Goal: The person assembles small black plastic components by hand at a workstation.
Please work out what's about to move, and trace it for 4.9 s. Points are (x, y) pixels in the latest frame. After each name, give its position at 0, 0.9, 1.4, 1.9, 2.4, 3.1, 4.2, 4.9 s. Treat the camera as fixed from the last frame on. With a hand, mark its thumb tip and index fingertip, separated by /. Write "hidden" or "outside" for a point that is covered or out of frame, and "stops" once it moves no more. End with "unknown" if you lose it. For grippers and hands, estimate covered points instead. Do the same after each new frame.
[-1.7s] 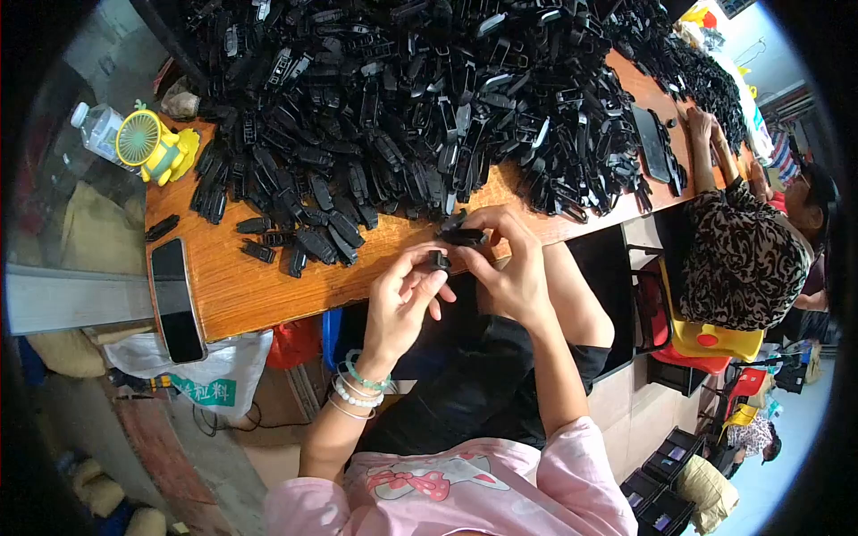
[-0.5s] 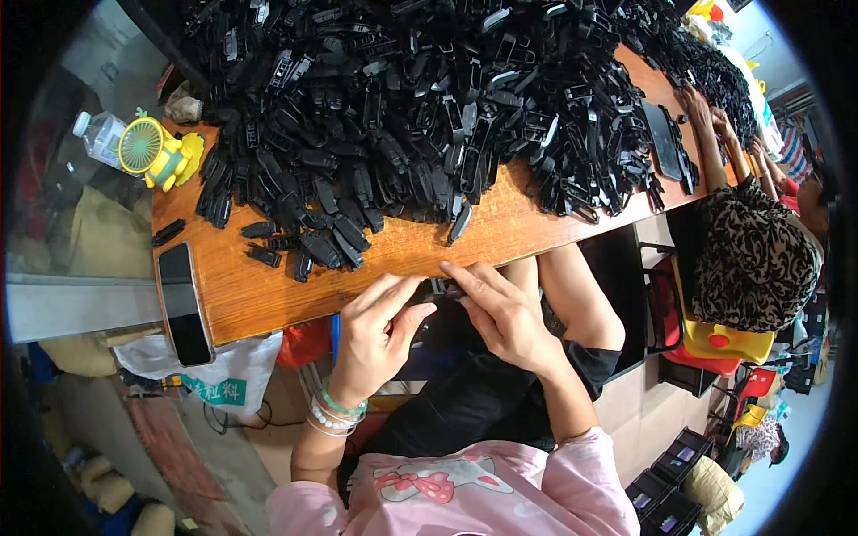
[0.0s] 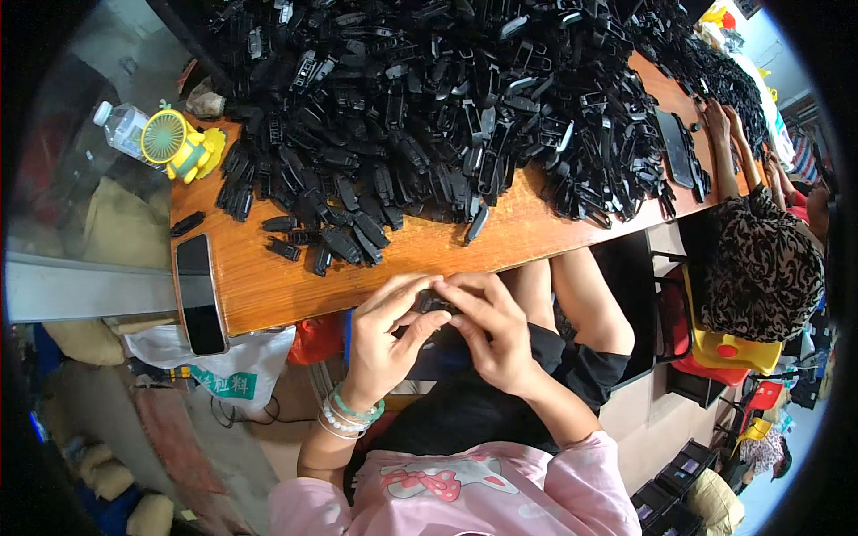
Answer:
black plastic clip cover: (341, 244) (324, 244) (441, 288) (436, 299) (420, 314) hidden hidden hidden
black plastic clip frame: (476, 224) (470, 233) (475, 282) (449, 300) (431, 315) hidden hidden hidden
left hand: (441, 308)/(435, 270) (334, 232)/(321, 244) (440, 301)/(436, 278) (439, 310)/(432, 286) (411, 318)/(416, 299) (311, 375)/(321, 339) (288, 438)/(282, 424) (292, 501)/(279, 517)
right hand: (453, 319)/(441, 277) (493, 232)/(485, 214) (471, 299)/(461, 267) (456, 320)/(447, 279) (436, 323)/(434, 306) (415, 338)/(424, 329) (417, 340)/(430, 332) (416, 342)/(428, 335)

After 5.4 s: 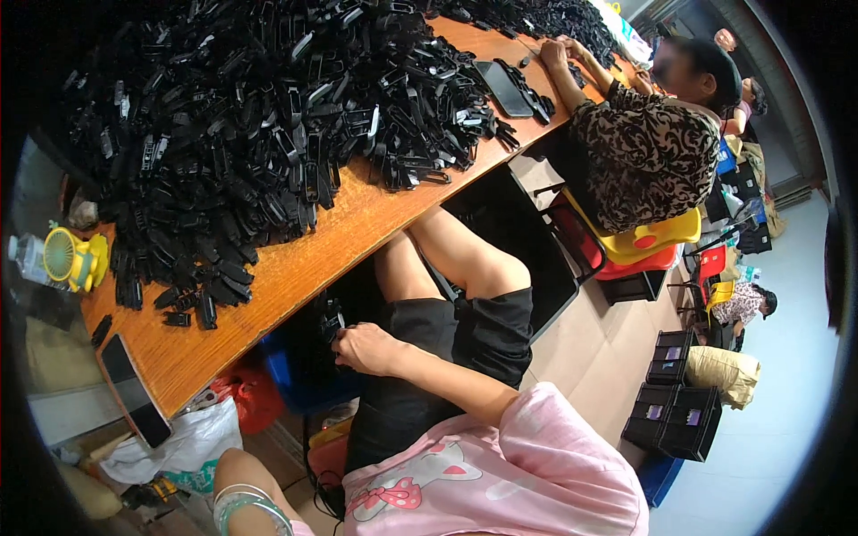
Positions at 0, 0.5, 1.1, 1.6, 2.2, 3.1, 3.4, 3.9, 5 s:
black plastic clip cover: (206, 311) (206, 311) (206, 311) (206, 311) (206, 311) (206, 311) (206, 311) (215, 329) (265, 362)
black plastic clip frame: hidden hidden hidden hidden hidden hidden hidden (386, 183) (283, 348)
right hand: (338, 362)/(345, 352) (342, 361)/(349, 352) (340, 360)/(347, 349) (342, 364)/(349, 352) (342, 362)/(348, 352) (359, 306)/(358, 301) (429, 172)/(425, 164) (391, 210)/(384, 196) (281, 354)/(269, 345)

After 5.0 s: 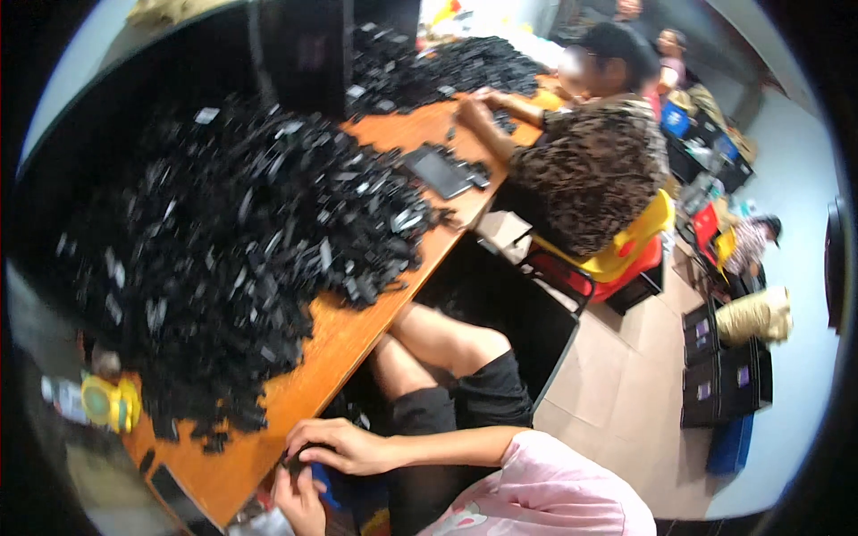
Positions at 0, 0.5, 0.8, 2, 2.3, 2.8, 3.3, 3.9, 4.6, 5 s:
black plastic clip cover: (294, 465) (313, 451) (318, 446) hidden hidden hidden hidden hidden hidden hidden
black plastic clip frame: (304, 453) (325, 445) (328, 440) hidden hidden hidden hidden hidden hidden hidden
black plastic clip cover: hidden hidden hidden (258, 424) (254, 430) (311, 424) (302, 437) hidden hidden hidden
black plastic clip frame: hidden hidden hidden hidden (325, 327) (322, 415) (308, 432) hidden hidden hidden
left hand: (299, 462)/(301, 459) (321, 457)/(305, 445) (327, 443)/(319, 434) (248, 418)/(249, 425) (249, 428)/(248, 429) (315, 431)/(300, 417) (309, 432)/(297, 419) (293, 462)/(279, 453) (249, 409)/(218, 397) (242, 407)/(210, 398)
right hand: (304, 457)/(293, 452) (342, 453)/(313, 436) (346, 451)/(317, 431) (323, 310)/(315, 307) (331, 338)/(324, 307) (334, 421)/(302, 399) (328, 441)/(301, 420) (334, 453)/(322, 446) (353, 455)/(353, 452) (352, 457)/(356, 453)

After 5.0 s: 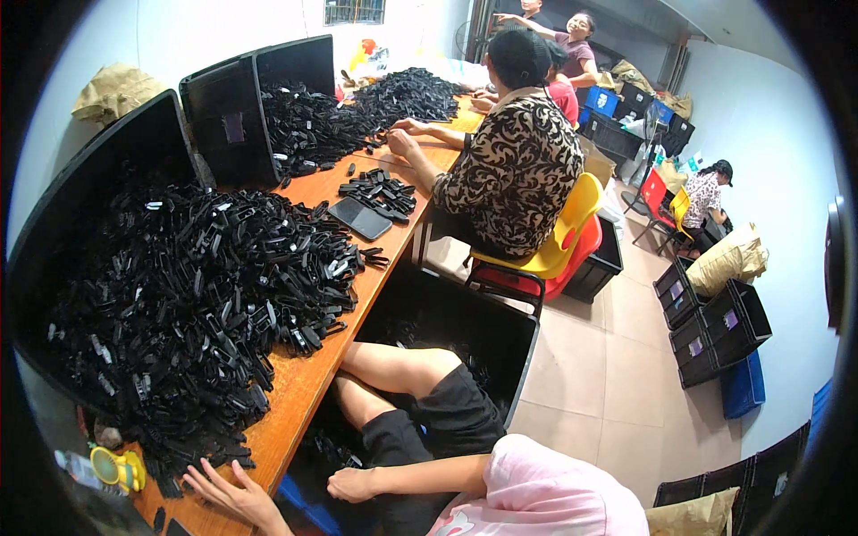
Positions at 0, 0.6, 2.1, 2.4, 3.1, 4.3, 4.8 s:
right hand: (340, 496)/(343, 493) (340, 501)/(344, 496) (343, 505)/(350, 500) (348, 503)/(354, 500) (369, 478)/(357, 474) (409, 414)/(405, 396) (408, 413)/(406, 398)

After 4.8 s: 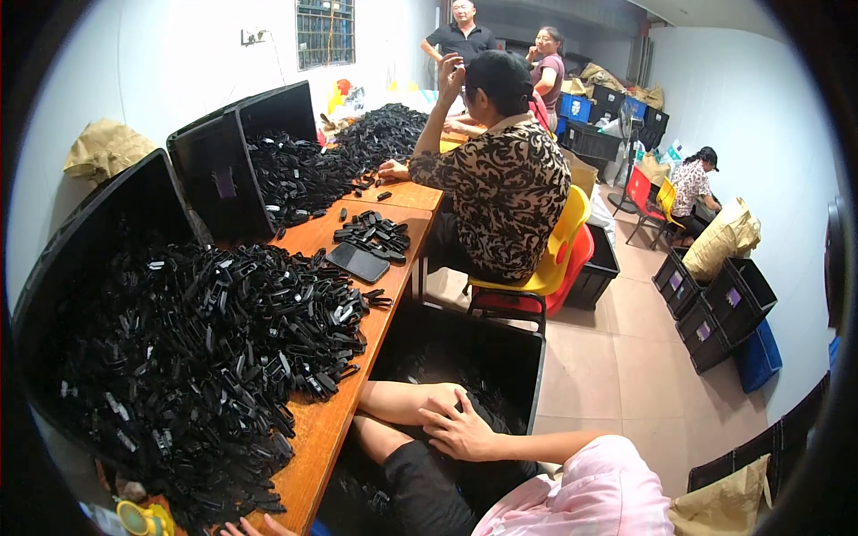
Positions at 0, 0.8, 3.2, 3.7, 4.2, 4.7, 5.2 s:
right hand: (431, 442)/(427, 428) (438, 438)/(430, 425) (403, 481)/(391, 474) (404, 480)/(392, 471) (403, 481)/(391, 472) (405, 479)/(393, 471) (371, 457)/(357, 454)

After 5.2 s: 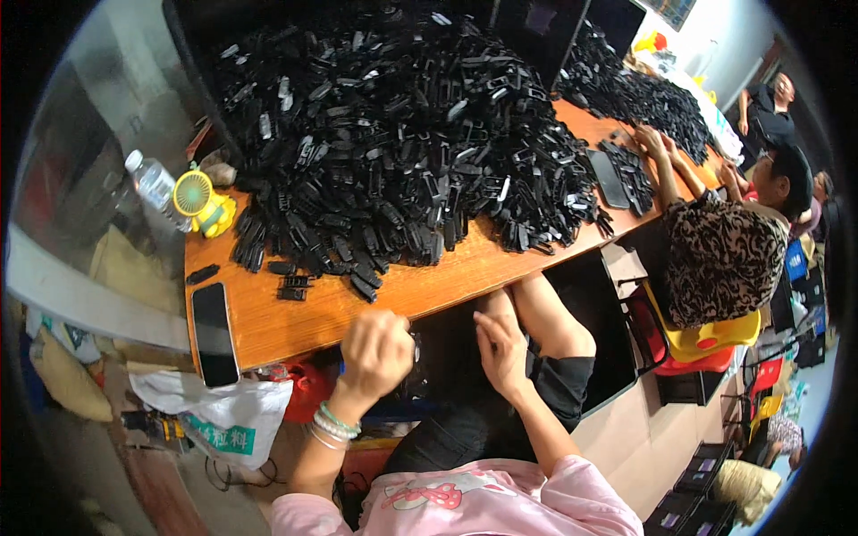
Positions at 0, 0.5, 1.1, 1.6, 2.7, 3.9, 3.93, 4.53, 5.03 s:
black plastic clip cover: (363, 288) (375, 289) (364, 298) (348, 295) (345, 307) (356, 308) (356, 309) (354, 309) (349, 311)
black plastic clip frame: hidden (463, 231) (473, 245) (443, 280) (403, 291) (402, 284) stops
left hand: (399, 335)/(400, 329) (368, 298)/(365, 287) (363, 296)/(353, 297) (344, 299)/(340, 307) (344, 303)/(329, 293) (362, 300)/(345, 296) (362, 300)/(345, 296) (359, 301)/(342, 297) (351, 305)/(337, 296)
right hand: (483, 328)/(479, 315) (468, 233)/(464, 225) (471, 249)/(477, 231) (434, 284)/(440, 270) (405, 302)/(409, 282) (403, 296)/(410, 278) (403, 297)/(410, 278) (401, 295)/(408, 272) (401, 295)/(410, 270)

